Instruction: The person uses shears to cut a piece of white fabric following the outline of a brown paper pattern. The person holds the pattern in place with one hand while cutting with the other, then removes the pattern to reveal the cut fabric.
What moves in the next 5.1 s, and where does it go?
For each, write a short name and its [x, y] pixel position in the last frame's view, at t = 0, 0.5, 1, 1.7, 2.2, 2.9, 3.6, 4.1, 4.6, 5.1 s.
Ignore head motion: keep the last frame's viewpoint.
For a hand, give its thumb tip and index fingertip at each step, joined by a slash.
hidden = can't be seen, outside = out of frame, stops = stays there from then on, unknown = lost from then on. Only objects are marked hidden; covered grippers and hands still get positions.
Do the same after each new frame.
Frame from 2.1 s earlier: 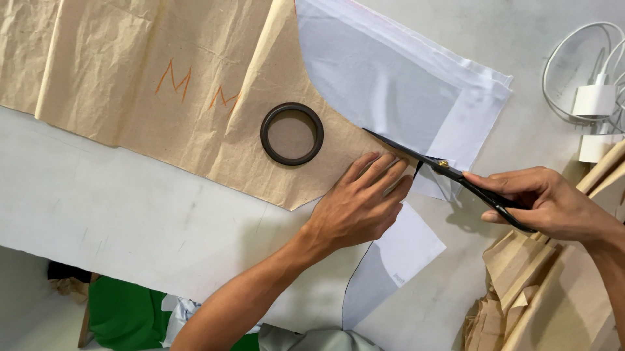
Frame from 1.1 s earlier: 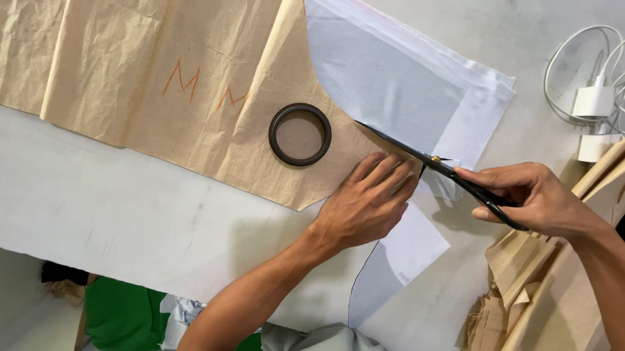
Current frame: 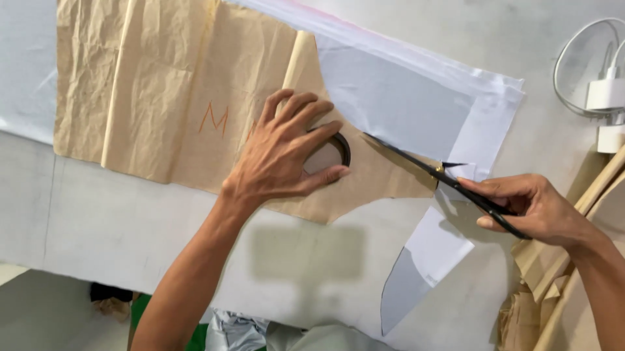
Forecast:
black tailor's shears: [441, 176] [438, 181] [433, 182] [435, 180] [427, 181] [416, 181] [398, 181] [389, 178] [387, 179] [379, 172]
left hand: [352, 169]/[337, 127] [320, 109]/[324, 100] [315, 106]/[307, 63] [317, 107]/[305, 62] [316, 105]/[306, 59] [316, 102]/[307, 61] [315, 103]/[308, 69] [314, 100]/[309, 66] stops
right hand: [479, 225]/[462, 182] [469, 234]/[455, 185] [460, 234]/[450, 186] [468, 232]/[454, 184] [453, 234]/[444, 186] [434, 236]/[431, 187] [406, 239]/[411, 189] [392, 235]/[401, 187] [399, 234]/[397, 191] [377, 232]/[390, 183]

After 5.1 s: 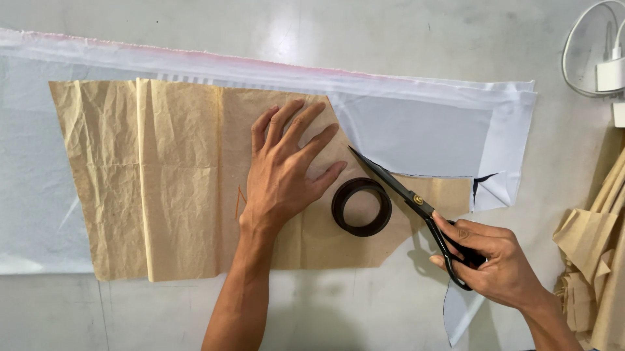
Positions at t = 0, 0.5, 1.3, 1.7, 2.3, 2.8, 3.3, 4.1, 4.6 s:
black tailor's shears: [418, 203] [412, 204] [402, 203] [403, 208] [400, 201] [395, 198] [392, 198] [390, 191] [385, 183]
right hand: [433, 262]/[434, 213] [424, 266]/[426, 215] [409, 267]/[414, 215] [414, 269]/[416, 219] [412, 263]/[415, 215] [409, 261]/[413, 210] [407, 262]/[408, 211] [410, 253]/[408, 208] [395, 246]/[402, 199]

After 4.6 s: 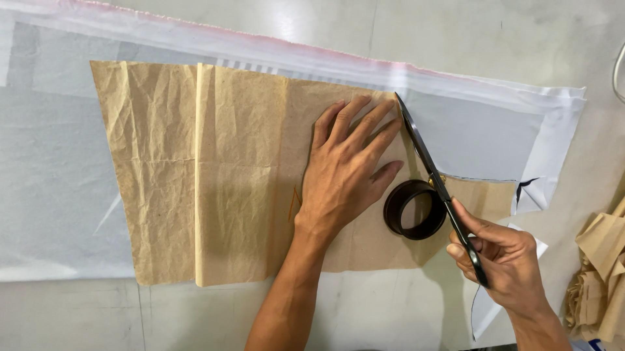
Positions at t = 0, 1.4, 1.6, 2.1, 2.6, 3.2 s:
black tailor's shears: [439, 185] [432, 166] [427, 158] [513, 191] [571, 342] [588, 331]
large white-grey fabric offcut: [490, 135] [490, 135] [490, 135] [490, 135] [524, 137] [521, 233]
left hand: [397, 160]/[399, 122] [399, 158]/[403, 123] [401, 159]/[403, 123] [403, 153]/[414, 123] [574, 180]/[552, 128] [522, 286]/[534, 269]
right hand: [450, 249]/[456, 201] [441, 228]/[444, 180] [435, 218]/[440, 174] [508, 258]/[525, 211] outside outside/[587, 345]

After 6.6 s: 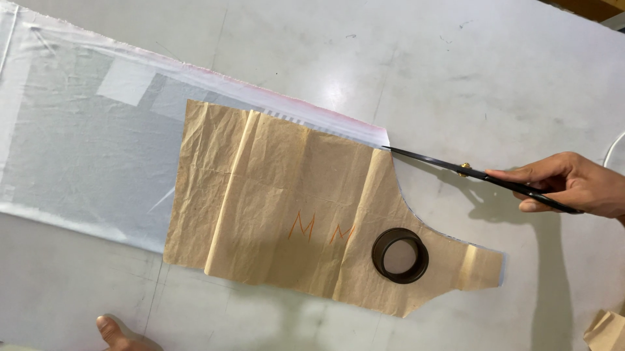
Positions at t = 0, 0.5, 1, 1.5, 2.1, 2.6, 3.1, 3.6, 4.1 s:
black tailor's shears: [469, 172] [466, 172] [454, 169] [448, 167] [444, 164] [431, 160] [423, 158] [420, 158] [433, 163]
right hand: [522, 211]/[490, 176] [518, 212]/[486, 175] [503, 208]/[474, 173] [497, 205]/[467, 170] [492, 202]/[463, 167] [476, 197]/[448, 162] [467, 197]/[439, 161] [466, 196]/[438, 159] [480, 200]/[452, 164]

